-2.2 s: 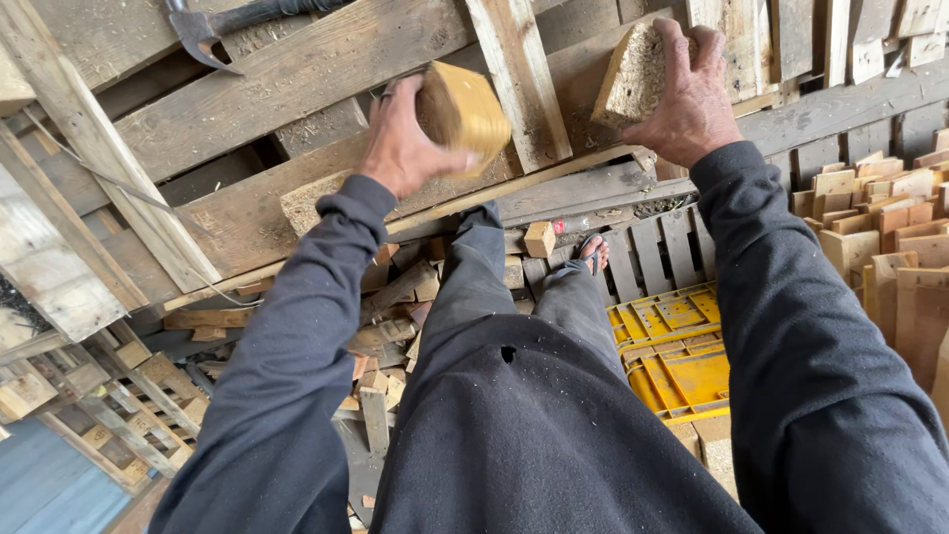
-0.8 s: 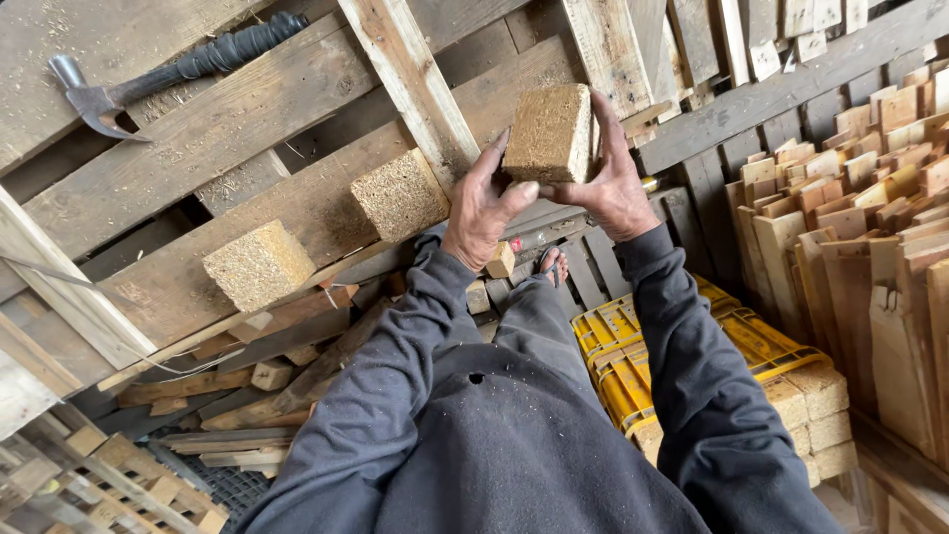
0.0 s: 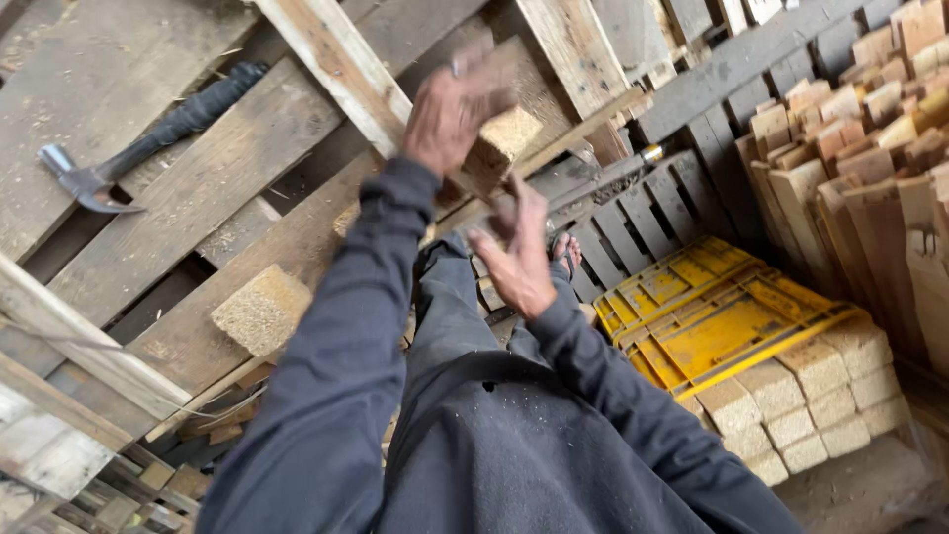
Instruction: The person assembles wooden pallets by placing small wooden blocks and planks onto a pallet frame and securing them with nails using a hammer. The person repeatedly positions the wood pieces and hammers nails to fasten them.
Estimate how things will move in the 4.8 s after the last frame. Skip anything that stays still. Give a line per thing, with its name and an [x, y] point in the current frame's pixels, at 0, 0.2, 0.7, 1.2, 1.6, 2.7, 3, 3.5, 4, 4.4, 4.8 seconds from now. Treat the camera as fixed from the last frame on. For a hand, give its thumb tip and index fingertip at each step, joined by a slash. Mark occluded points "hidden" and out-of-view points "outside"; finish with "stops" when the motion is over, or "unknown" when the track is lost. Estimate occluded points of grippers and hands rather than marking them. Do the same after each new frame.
chipboard block: [501, 145] [524, 156] [522, 133] [545, 112] [533, 96] [533, 96] [533, 96] hidden hidden hidden hidden
gray weathered plank: hidden hidden hidden hidden outside [241, 212] [368, 298] [372, 216] [381, 228] [403, 216] [409, 208]
left hand: [515, 103]/[516, 72] [577, 50]/[570, 30] [522, 60]/[479, 38] [545, 110]/[506, 74] [366, 137]/[331, 108] [181, 164]/[209, 129] [332, 307]/[341, 281] [384, 252]/[383, 280] [539, 155]/[484, 57] [540, 177]/[489, 75] [530, 166]/[486, 67]
right hand: [476, 237]/[516, 176] [441, 236]/[442, 198] [500, 170]/[482, 194] [539, 159]/[538, 178] [373, 57]/[385, 68] [530, 236]/[496, 205] [607, 198]/[585, 118] [589, 125]/[613, 16] [504, 165]/[573, 83] [502, 177]/[562, 99] [499, 167]/[563, 97]

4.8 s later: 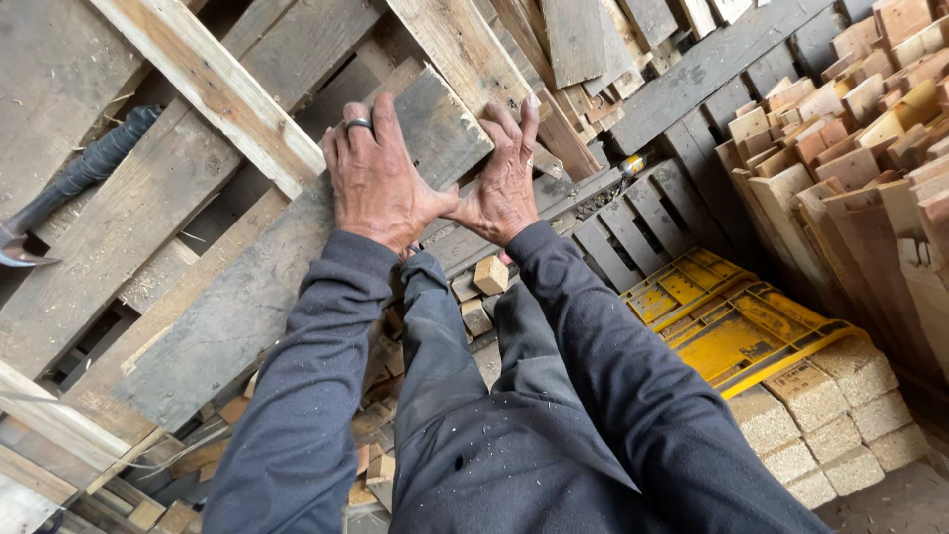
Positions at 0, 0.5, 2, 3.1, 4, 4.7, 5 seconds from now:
gray weathered plank: [297, 249] [284, 259] hidden hidden [123, 354] stops
left hand: [454, 192]/[382, 92] [474, 196]/[390, 84] outside outside outside outside outside
right hand: [424, 195]/[482, 117] [435, 190]/[491, 100] outside outside outside outside outside

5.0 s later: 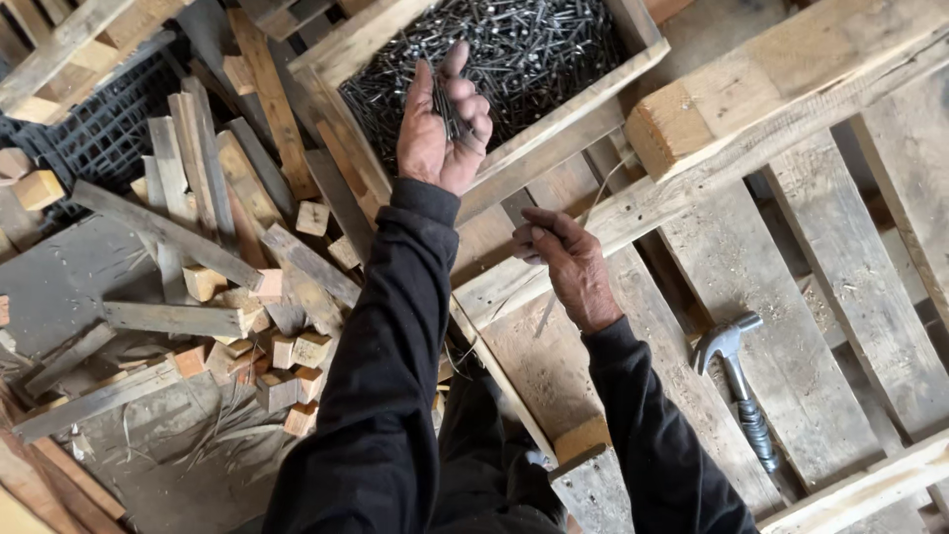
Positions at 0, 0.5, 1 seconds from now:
handful of nails: [445, 108] [621, 317] outside
left hand: [419, 58]/[461, 58] [627, 278]/[634, 306] outside
right hand: [537, 229]/[523, 209] [653, 306]/[640, 284] outside

